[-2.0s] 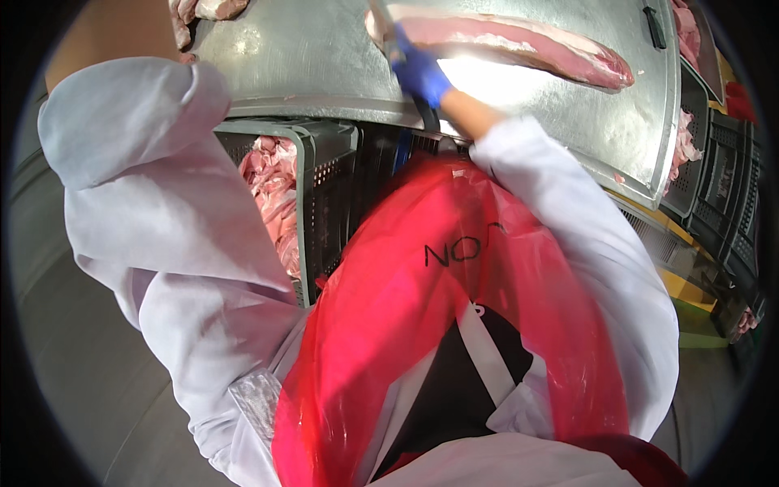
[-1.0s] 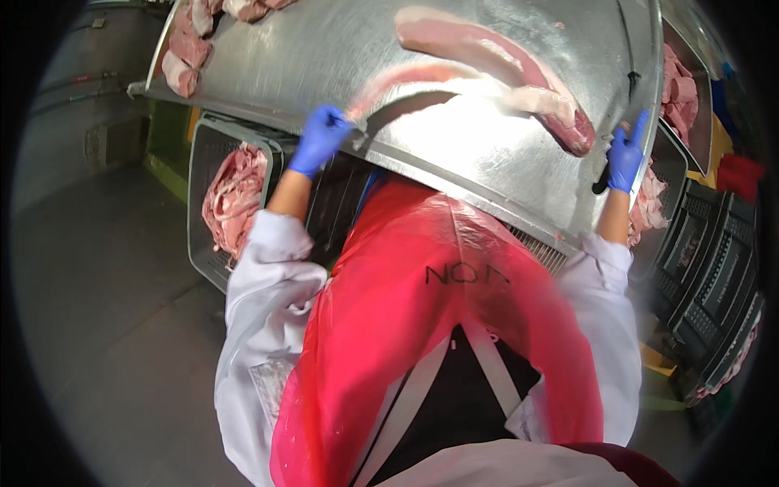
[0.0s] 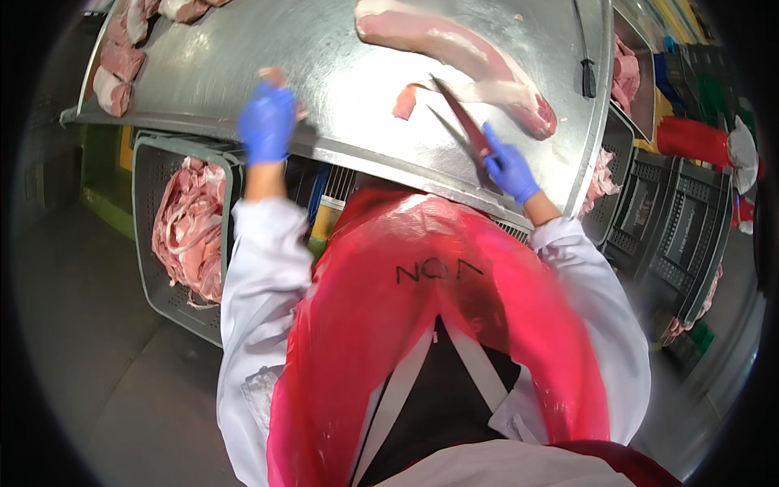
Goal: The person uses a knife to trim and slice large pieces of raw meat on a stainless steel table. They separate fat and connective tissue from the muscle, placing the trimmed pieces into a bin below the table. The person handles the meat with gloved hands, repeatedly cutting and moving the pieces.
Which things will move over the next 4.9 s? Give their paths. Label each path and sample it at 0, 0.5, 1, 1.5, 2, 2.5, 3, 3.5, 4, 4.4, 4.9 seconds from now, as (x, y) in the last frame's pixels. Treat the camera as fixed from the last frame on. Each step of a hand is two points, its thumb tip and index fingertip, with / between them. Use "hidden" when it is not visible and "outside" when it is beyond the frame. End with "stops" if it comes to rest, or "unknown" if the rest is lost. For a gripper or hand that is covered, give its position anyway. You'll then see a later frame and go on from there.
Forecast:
large black-handled knife: (466, 123) (504, 78) (700, 198) (537, 97) (497, 91) (476, 116) (442, 174) (524, 171) (491, 101) (467, 139) (448, 126)
long pork loin: (469, 54) (469, 54) (479, 64) (467, 72) (446, 96) (454, 94) (454, 90) (480, 82) (464, 87) (474, 85) (454, 95)
pale strip of fat: (456, 90) (456, 90) (678, 201) hidden hidden hidden hidden hidden hidden hidden hidden
small pink meat trimming: (280, 88) (171, 198) hidden hidden hidden hidden hidden hidden hidden hidden hidden
thin sliver of meat: hidden hidden hidden hidden hidden hidden hidden hidden hidden (445, 78) (429, 83)
left hand: (288, 88)/(285, 87) (170, 201)/(146, 207) (416, 50)/(422, 10) (422, 98)/(411, 63) (381, 115)/(370, 88) (381, 110)/(372, 96) (387, 105)/(374, 88) (466, 83)/(455, 81) (450, 75)/(439, 75) (449, 72)/(437, 72) (437, 61)/(428, 62)
right hand: (488, 155)/(485, 123) (512, 111)/(522, 79) (688, 197)/(713, 188) (540, 119)/(556, 98) (497, 94)/(514, 70) (465, 131)/(490, 113) (440, 208)/(462, 176) (510, 193)/(539, 174) (488, 112)/(505, 87) (469, 151)/(475, 118) (453, 146)/(453, 113)

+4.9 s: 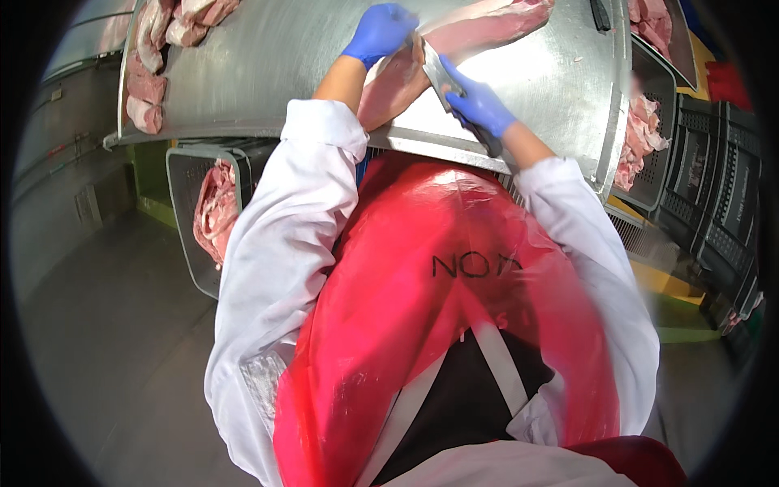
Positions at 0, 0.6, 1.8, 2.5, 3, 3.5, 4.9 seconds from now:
large black-handled knife: (446, 85) (445, 71) (508, 125) (501, 26) (488, 37) (514, 31) (441, 66)
long pork loin: (436, 51) (428, 53) (453, 36) (472, 28) (462, 26) (440, 40) (426, 39)
thin sliver of meat: (414, 45) (191, 127) hidden hidden hidden hidden hidden
long strip of fatty meat: hidden hidden hidden hidden outside (440, 8) (412, 15)
left hand: (414, 22)/(408, 26) (159, 169)/(158, 158) (429, 71)/(415, 61) outside outside (441, 9)/outside outside
right hand: (453, 105)/(450, 71) (459, 86)/(455, 53) (518, 136)/(527, 102) (505, 31)/(508, 8) (493, 48)/(499, 25) (513, 49)/(524, 22) (448, 67)/(448, 36)

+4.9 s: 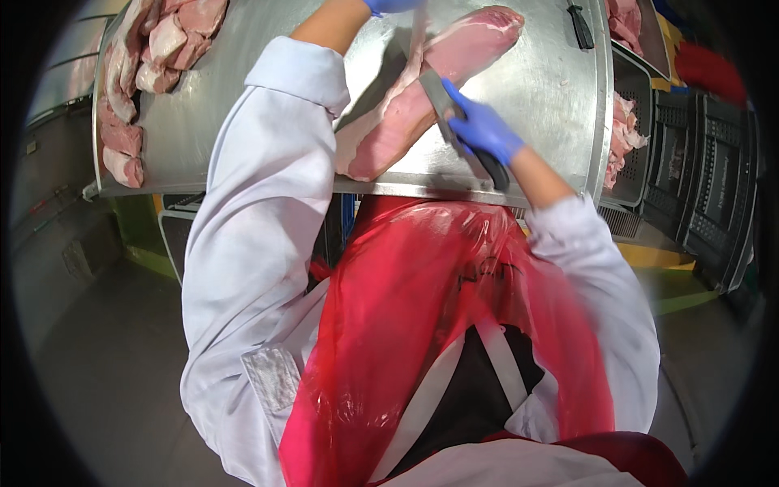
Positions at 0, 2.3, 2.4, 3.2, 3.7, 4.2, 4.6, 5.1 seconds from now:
large black-handled knife: (442, 106) (353, 171) (391, 160) (558, 72) (558, 134) (580, 131) (564, 140) (511, 120)
long strip of fatty meat: (414, 55) hidden hidden (443, 114) (526, 46) (575, 82) (475, 118) (436, 155)
right hand: (450, 108)/(446, 72) (387, 183)/(357, 152) (429, 177)/(403, 139) (552, 101)/(559, 80) (556, 160)/(568, 134) (574, 158)/(590, 136) (565, 162)/(581, 132) (535, 158)/(524, 125)

